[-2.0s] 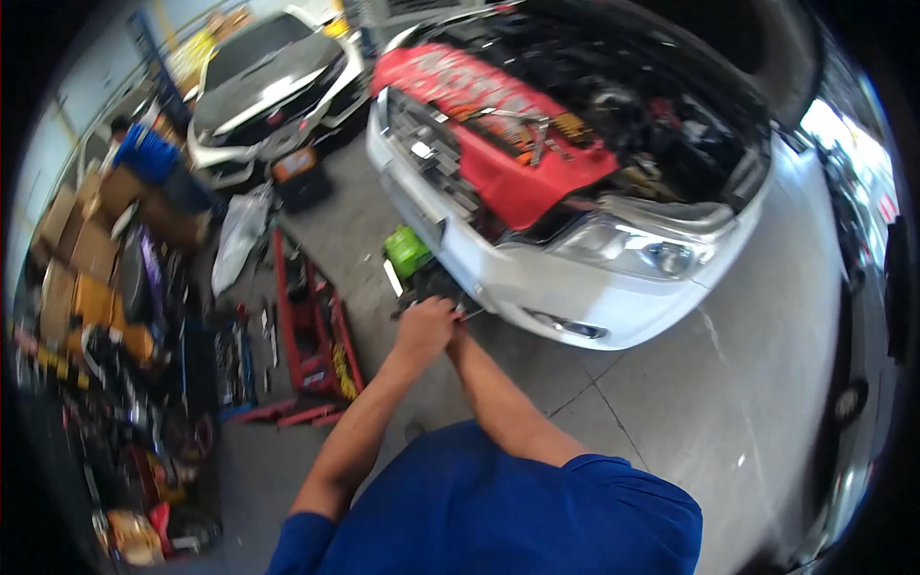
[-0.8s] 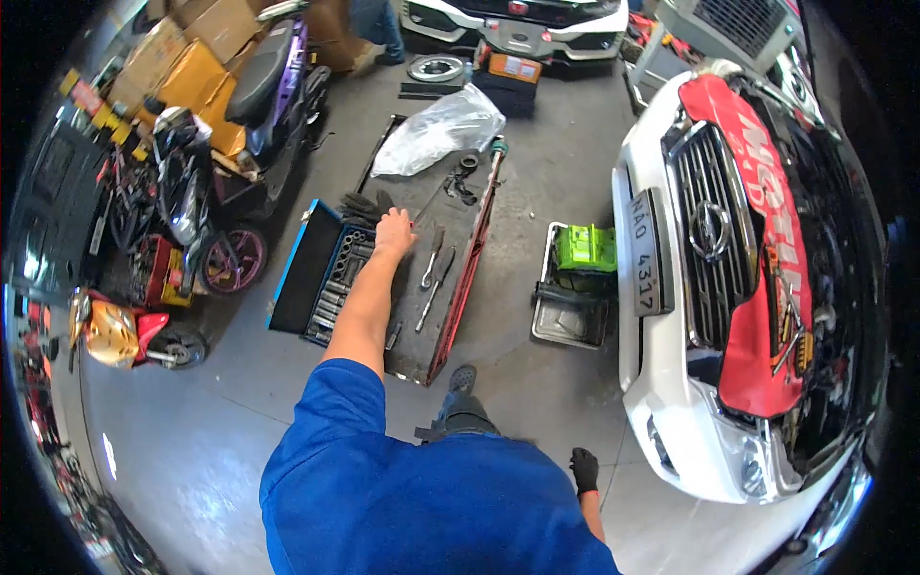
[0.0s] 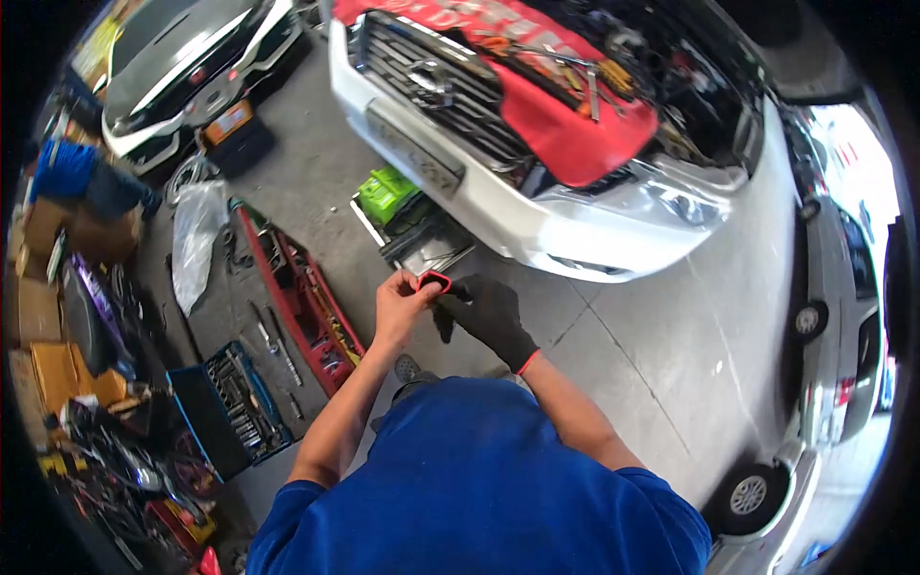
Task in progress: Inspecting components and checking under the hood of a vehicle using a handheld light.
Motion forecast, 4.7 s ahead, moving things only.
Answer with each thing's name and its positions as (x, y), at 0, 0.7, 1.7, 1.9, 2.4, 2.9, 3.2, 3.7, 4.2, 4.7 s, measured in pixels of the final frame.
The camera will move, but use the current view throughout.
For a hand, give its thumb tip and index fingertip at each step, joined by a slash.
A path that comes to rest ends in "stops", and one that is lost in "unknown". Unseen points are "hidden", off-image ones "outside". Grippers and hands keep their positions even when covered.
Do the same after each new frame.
left hand: (435, 286)/(416, 292) (552, 338)/(553, 342) (559, 275)/(546, 259) (556, 311)/(539, 296) (503, 343)/(487, 320) (471, 407)/(436, 391) (414, 410)/(384, 421) (445, 409)/(429, 395) (458, 373)/(420, 412) (467, 471)/(424, 427)
right hand: (437, 298)/(451, 307) (593, 347)/(598, 351) (592, 312)/(595, 309) (610, 338)/(611, 334) (596, 372)/(596, 363) (547, 434)/(547, 421) (543, 442)/(532, 447) (548, 427)/(533, 430) (560, 424)/(555, 428) (569, 399)/(554, 392)

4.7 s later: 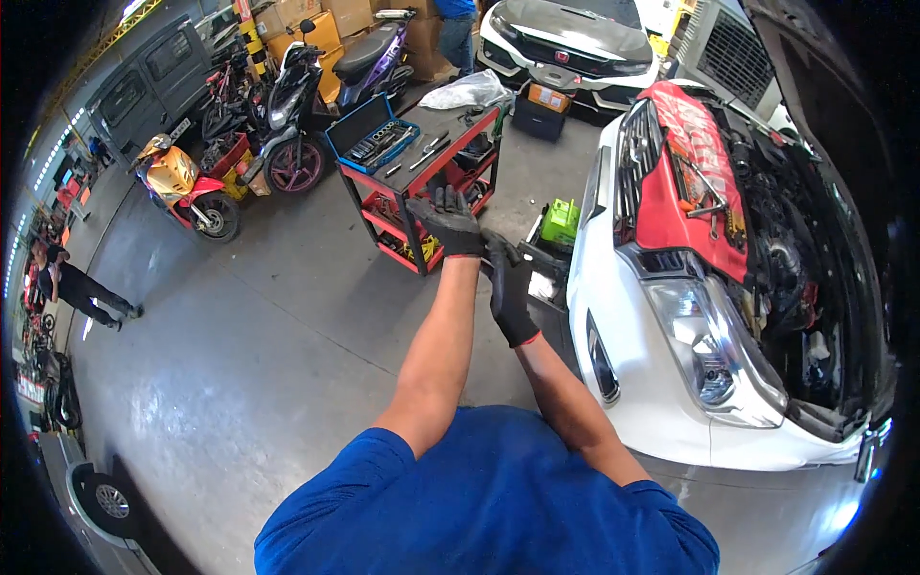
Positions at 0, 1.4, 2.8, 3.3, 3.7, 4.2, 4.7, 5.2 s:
left hand: (406, 202)/(426, 190) (478, 193)/(492, 182) (505, 294)/(503, 279) (521, 287)/(533, 261) (530, 212)/(498, 185) (551, 219)/(550, 209) (665, 216)/(668, 205) (721, 222)/(723, 211)
right hand: (485, 253)/(487, 236) (499, 283)/(503, 281) (498, 263)/(492, 254) (488, 273)/(492, 267) (515, 268)/(523, 264) (559, 297)/(565, 298) (653, 420)/(648, 419) (704, 437)/(705, 430)

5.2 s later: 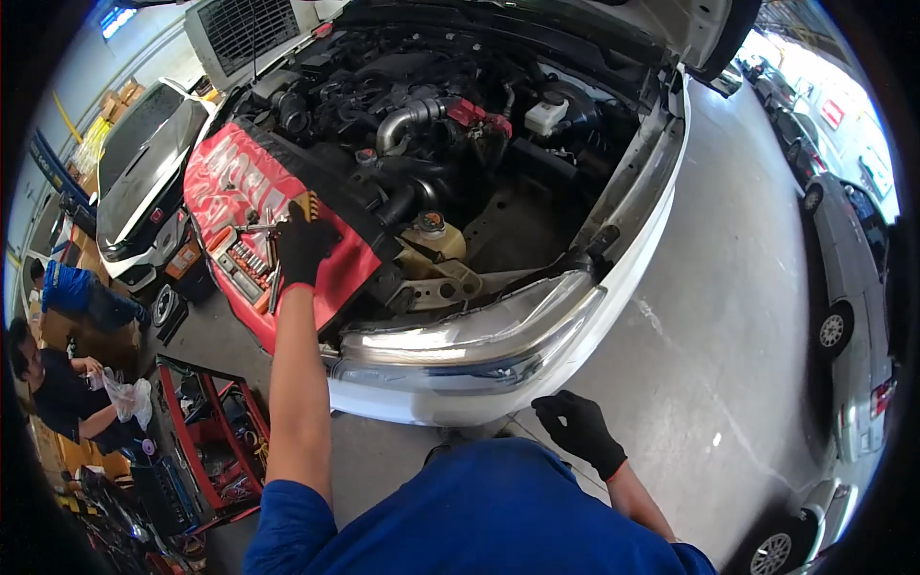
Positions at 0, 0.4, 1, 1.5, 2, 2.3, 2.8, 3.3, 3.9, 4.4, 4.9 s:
yellow and black handheld work light: (303, 210) (413, 153) (532, 178) (548, 163) (571, 170) (577, 171) (627, 178) (673, 230) (605, 192) (595, 166) (577, 193)
left hand: (314, 222)/(306, 208) (403, 203)/(390, 164) (502, 240)/(474, 212) (505, 281)/(488, 259) (514, 273)/(503, 252) (513, 273)/(502, 253) (524, 273)/(518, 253) (517, 279)/(511, 264) (492, 285)/(482, 262) (499, 285)/(492, 267) (618, 275)/(610, 237)
right hand: (542, 415)/(537, 405) (581, 286)/(572, 270) (533, 225)/(513, 203) (562, 205)/(539, 198) (595, 182)/(568, 183) (595, 192)/(570, 191) (618, 202)/(593, 187) (654, 238)/(643, 244) (597, 219)/(566, 207) (605, 188)/(576, 189) (591, 204)/(566, 201)

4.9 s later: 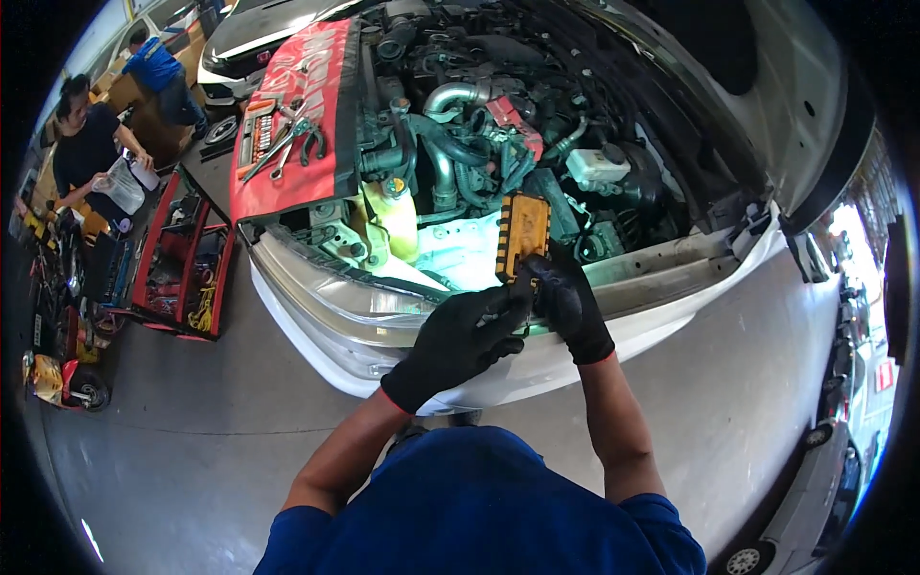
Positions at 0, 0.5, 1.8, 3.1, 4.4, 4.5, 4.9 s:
yellow and black handheld work light: (523, 239) (506, 242) (496, 206) (549, 186) (551, 188) (560, 182) (556, 195)
left hand: (515, 352)/(527, 306) (515, 352)/(513, 314) (454, 183)/(460, 160) (430, 215)/(438, 178) (473, 209)/(478, 198) (473, 206)/(478, 197) (472, 204)/(474, 191)
right hand: (538, 261)/(521, 244) (511, 269)/(500, 244) (492, 206)/(492, 196) (557, 184)/(550, 158) (557, 185)/(550, 169) (564, 180)/(559, 158) (561, 194)/(548, 169)

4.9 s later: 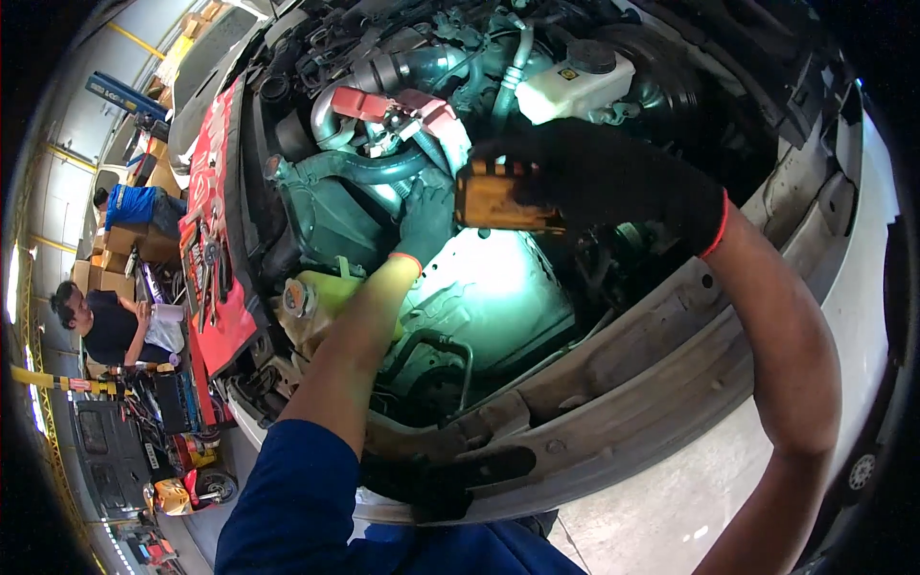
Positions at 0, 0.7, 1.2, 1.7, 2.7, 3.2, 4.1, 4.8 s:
yellow and black handheld work light: (509, 197) (506, 224) (480, 220) (440, 216) (454, 230) (462, 209) (396, 244) (296, 300)
left hand: (452, 206)/(447, 189) (369, 177)/(363, 170) (365, 167)/(360, 162) (372, 170)/(375, 162) (363, 173)/(361, 166) (439, 194)/(427, 187) (468, 183)/(475, 177) (309, 350)/(276, 324)
right hand: (516, 192)/(475, 155) (512, 224)/(474, 194) (505, 228)/(465, 186) (485, 236)/(431, 153) (501, 256)/(439, 189) (501, 220)/(454, 160) (395, 236)/(408, 177) (335, 302)/(343, 291)

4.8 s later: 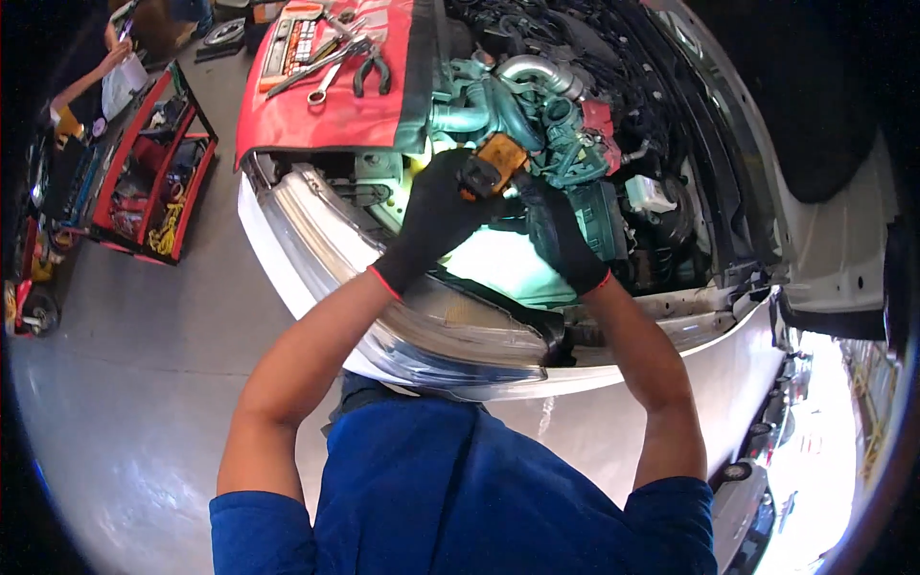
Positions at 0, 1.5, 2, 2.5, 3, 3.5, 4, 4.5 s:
yellow and black handheld work light: (494, 165) (504, 164) (502, 136) (494, 126) (484, 133) (499, 153) (515, 174) (530, 196)
left hand: (503, 206)/(486, 168) (499, 163)/(493, 148) (490, 149)/(482, 130) (476, 153)/(480, 117) (469, 161)/(470, 145) (488, 164)/(487, 154) (533, 190)/(536, 189) (528, 181)/(521, 180)
right hand: (516, 190)/(503, 185) (506, 176)/(506, 163) (521, 149)/(519, 150) (519, 146)/(525, 145) (516, 149)/(518, 149) (541, 201)/(527, 186) (621, 286)/(618, 265) (582, 244)/(580, 234)

